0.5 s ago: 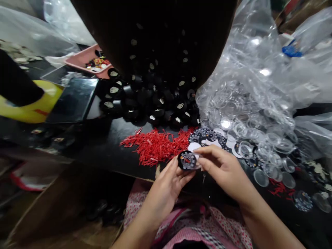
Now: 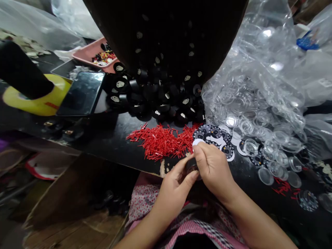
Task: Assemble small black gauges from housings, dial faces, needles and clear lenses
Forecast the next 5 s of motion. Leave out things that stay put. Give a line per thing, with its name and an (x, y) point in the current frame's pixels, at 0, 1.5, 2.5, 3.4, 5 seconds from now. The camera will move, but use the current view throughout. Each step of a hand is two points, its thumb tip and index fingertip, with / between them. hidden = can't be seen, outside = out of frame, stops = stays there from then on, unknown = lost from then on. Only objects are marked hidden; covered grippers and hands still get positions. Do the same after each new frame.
black gauge housing: hidden (184, 161) (181, 152) (188, 169) (177, 153)
black printed dial face: hidden hidden (191, 156) (189, 171) (178, 152)
left hand: (199, 168)/(198, 153) (182, 163)/(183, 148) (176, 152)/(180, 145) (189, 174)/(191, 161) (176, 156)/(172, 144)
right hand: (194, 146)/(197, 163) (192, 154)/(186, 158) (195, 152)/(194, 153) (198, 169)/(194, 164) (188, 159)/(189, 164)

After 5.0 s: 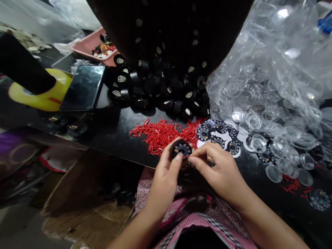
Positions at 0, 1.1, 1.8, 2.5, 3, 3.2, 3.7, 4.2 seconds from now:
black gauge housing: (181, 149) (185, 162) (187, 152) (193, 151) (194, 150) (195, 152) (191, 155) (189, 154)
black printed dial face: (182, 149) hidden (188, 152) (193, 151) (194, 150) (195, 152) (192, 155) (190, 154)
clear round lens: hidden hidden hidden (238, 118) (195, 149) (196, 151) (213, 139) (214, 137)
red gauge needle: (187, 158) hidden hidden (193, 150) (193, 151) (194, 153) (192, 157) hidden
left hand: (180, 152)/(176, 140) (187, 167)/(187, 150) (187, 151)/(189, 152) (186, 146)/(196, 146) (189, 150)/(194, 145) (191, 151)/(197, 147) (192, 152)/(194, 147) (189, 153)/(191, 147)
right hand: (192, 156)/(194, 161) (194, 163)/(201, 174) (194, 150)/(194, 155) (236, 125)/(231, 116) (195, 160)/(194, 138) (192, 161)/(192, 140) (211, 142)/(206, 134) (215, 141)/(210, 138)

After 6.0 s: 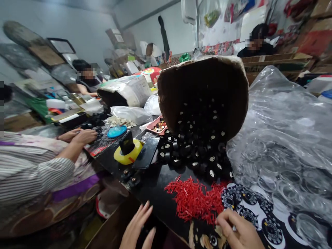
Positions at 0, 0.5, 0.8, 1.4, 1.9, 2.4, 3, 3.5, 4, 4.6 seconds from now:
black gauge housing: hidden hidden hidden (189, 186) (185, 182) (205, 234) (209, 222) (217, 221) (225, 228) (187, 214)
black printed dial face: hidden hidden hidden hidden hidden (233, 198) (236, 232) (241, 226) (229, 232) (187, 214)

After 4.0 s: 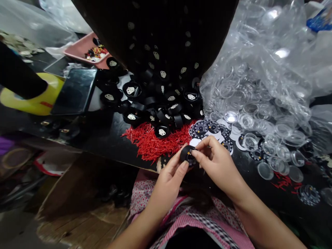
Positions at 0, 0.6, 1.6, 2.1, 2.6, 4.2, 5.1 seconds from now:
black gauge housing: (188, 155) (148, 153) (174, 151) (174, 150) (183, 149) (190, 154) (197, 161)
black printed dial face: (191, 157) (149, 153) (174, 151) (175, 151) (184, 148) (191, 154) hidden
clear round lens: hidden hidden hidden hidden hidden (245, 122) (198, 161)
right hand: (193, 150)/(197, 151) (193, 154)/(188, 153) (193, 145)/(194, 149) (192, 150)/(193, 154) (190, 153)/(190, 158) (243, 125)/(245, 115) (201, 139)/(201, 152)

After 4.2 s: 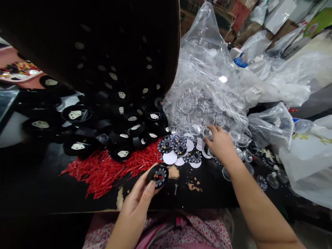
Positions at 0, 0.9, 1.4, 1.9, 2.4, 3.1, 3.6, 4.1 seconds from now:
black gauge housing: (158, 176) (163, 185) (108, 217) hidden hidden hidden hidden hidden
black gauge housing: (122, 153) (122, 153) (122, 153) (122, 153) (135, 181) (147, 181) (152, 175) (157, 184)
black printed dial face: hidden hidden hidden hidden hidden (169, 165) (155, 173) (160, 184)
clear round lens: (207, 133) (163, 184) (109, 218) hidden hidden hidden hidden hidden
left hand: (153, 178)/(153, 166) (166, 182)/(166, 165) (102, 223)/(105, 199) (125, 158)/(125, 141) (142, 183)/(133, 161) (137, 175)/(145, 164) (148, 170)/(154, 158) (163, 185)/(164, 169)
right hand: (206, 136)/(207, 127) (164, 161)/(166, 173) (147, 177)/(149, 185) (149, 189)/(149, 197) (151, 187)/(138, 169) (169, 163)/(166, 152) (161, 169)/(159, 170) (162, 177)/(160, 172)

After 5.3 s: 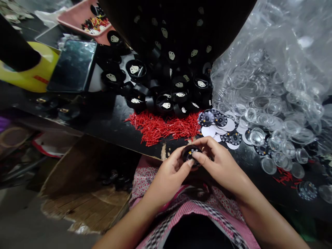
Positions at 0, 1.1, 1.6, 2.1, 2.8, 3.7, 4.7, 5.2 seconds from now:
black gauge housing: (191, 156) (165, 149) (176, 143) (189, 139) (193, 143) (203, 142) (200, 153) (187, 165)
black printed dial face: (192, 156) (166, 149) (177, 143) (184, 144) (193, 146) (198, 144) hidden hidden
clear round lens: hidden hidden hidden hidden hidden (251, 115) (200, 156) (180, 160)
red gauge needle: hidden hidden (191, 146) (192, 145) (193, 148) (198, 145) hidden hidden
left hand: (195, 157)/(196, 145) (167, 147)/(167, 143) (177, 142)/(181, 137) unknown
right hand: (194, 152)/(192, 145) (186, 140)/(187, 142) (192, 146)/(194, 146) (195, 145)/(196, 150) (197, 149)/(203, 159) (245, 117)/(251, 107) (204, 132)/(203, 149) (180, 142)/(189, 150)

